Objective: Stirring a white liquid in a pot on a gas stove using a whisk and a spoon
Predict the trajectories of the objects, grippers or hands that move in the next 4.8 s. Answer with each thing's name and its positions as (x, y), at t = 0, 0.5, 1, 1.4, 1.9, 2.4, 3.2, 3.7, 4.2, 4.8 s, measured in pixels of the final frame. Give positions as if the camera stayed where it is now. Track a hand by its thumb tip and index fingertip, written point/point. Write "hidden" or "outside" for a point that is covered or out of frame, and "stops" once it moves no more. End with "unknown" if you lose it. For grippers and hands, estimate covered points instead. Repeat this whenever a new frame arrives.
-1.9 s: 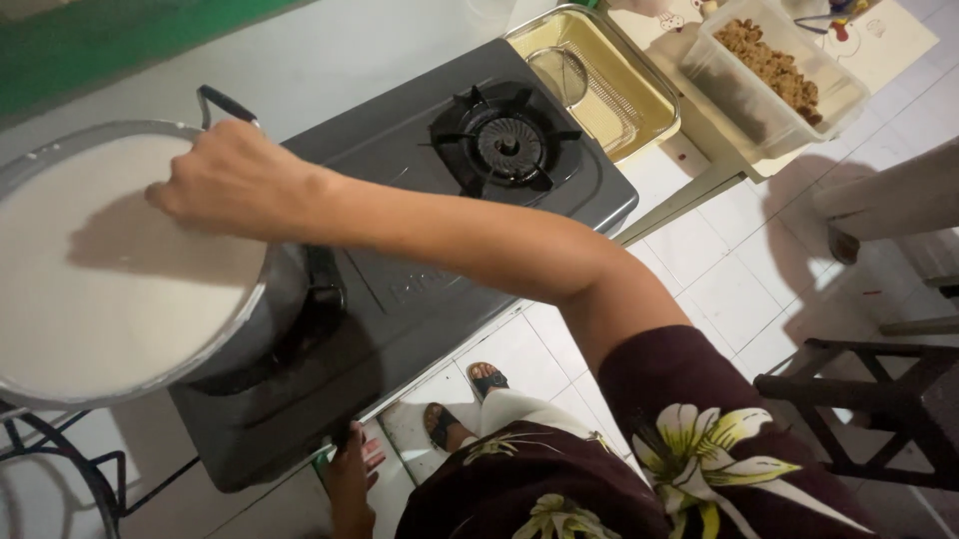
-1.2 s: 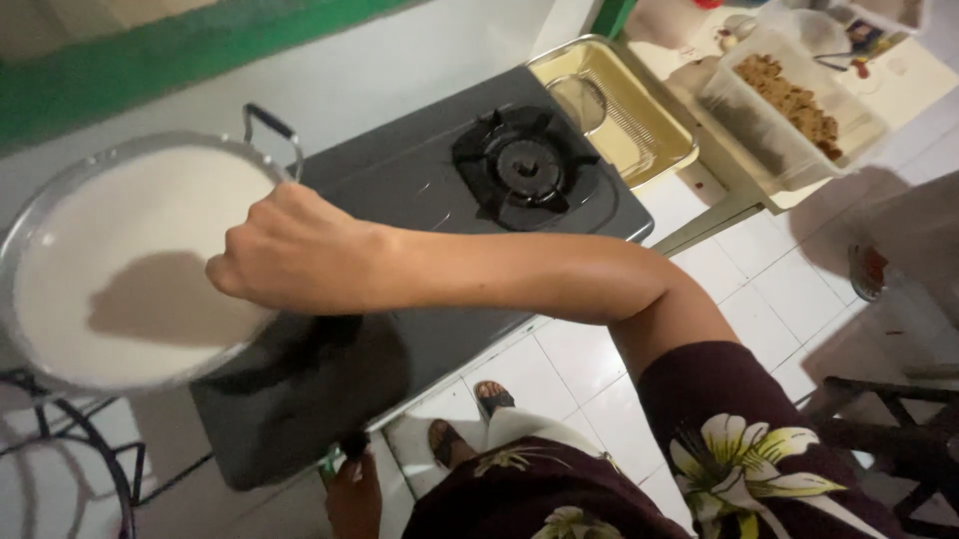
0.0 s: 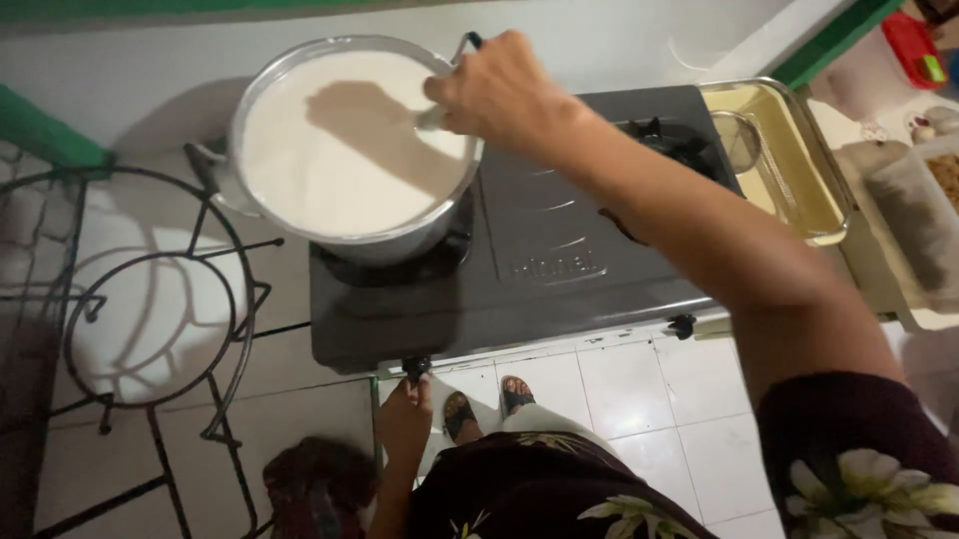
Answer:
metal stirring spoon: (430, 118) (400, 187) (401, 142) (443, 185) (338, 186) (404, 93) (303, 145) (417, 101) (424, 178) (369, 126)
left hand: (425, 379)/(421, 395) (416, 375)/(425, 393) (428, 415)/(432, 419) (476, 453)/(473, 454) (448, 521)/(458, 520) (405, 454)/(411, 452) (396, 453)/(400, 449) (405, 489)/(407, 479) (413, 530)/(417, 531) (397, 431)/(399, 429)
right hand: (422, 123)/(464, 99) (396, 192)/(434, 157) (400, 154)/(421, 114) (428, 229)/(439, 201) (340, 195)/(341, 140) (403, 110)/(429, 60) (298, 162)/(315, 108) (410, 123)/(441, 69) (440, 178)/(439, 157) (367, 144)/(394, 109)

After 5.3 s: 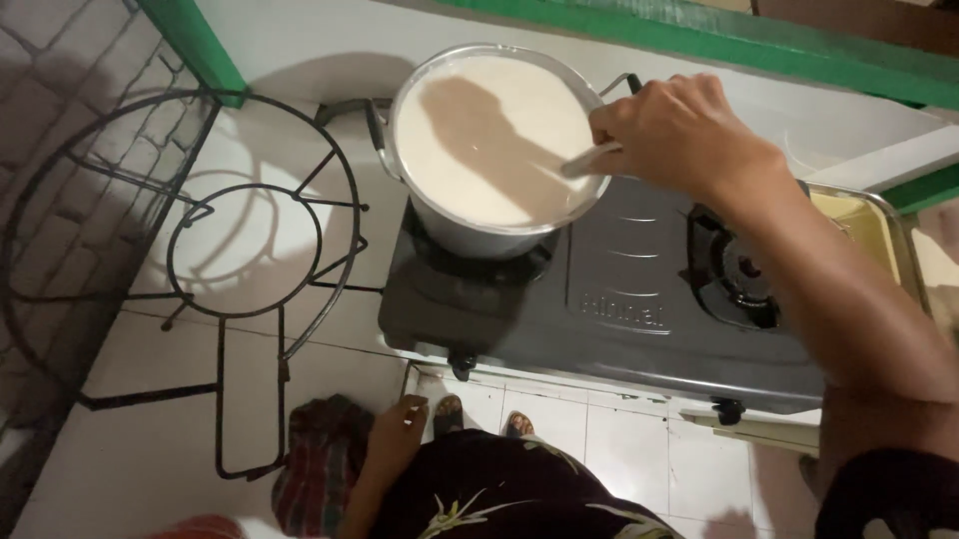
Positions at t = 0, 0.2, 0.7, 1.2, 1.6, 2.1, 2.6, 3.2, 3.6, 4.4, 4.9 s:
metal stirring spoon: (586, 160) (553, 183) (483, 108) (584, 154) (518, 187) (522, 124) (560, 189) (532, 115) (581, 176) (544, 131) (537, 194)
left hand: (425, 407)/(427, 404) (419, 411)/(420, 408) (413, 422)/(415, 418) (418, 421)/(420, 417) (451, 439)/(453, 443) (458, 422)/(456, 431) (452, 424)/(447, 412) (437, 418)/(435, 417) stops
right hand: (573, 174)/(621, 151) (538, 199)/(576, 164) (477, 122)/(509, 85) (572, 168)/(606, 135) (516, 199)/(549, 168) (516, 133)/(550, 115) (562, 193)/(589, 180) (538, 118)/(559, 101) (582, 180)/(603, 154) (547, 137)/(572, 121) (546, 199)/(565, 182)

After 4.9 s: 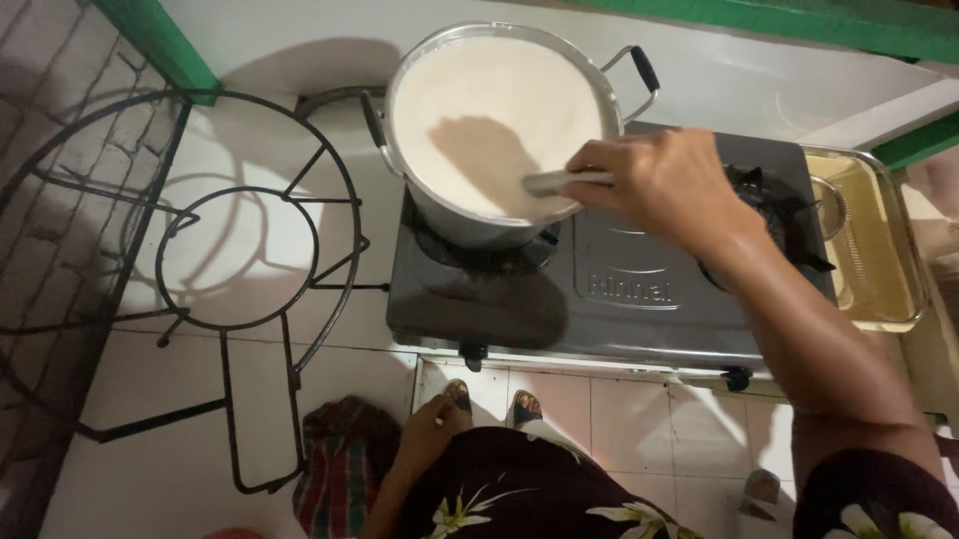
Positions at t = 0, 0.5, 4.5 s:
metal stirring spoon: (553, 181) (544, 118) (553, 145)
right hand: (564, 187)/(581, 167) (539, 129)/(569, 112) (552, 146)/(575, 138)

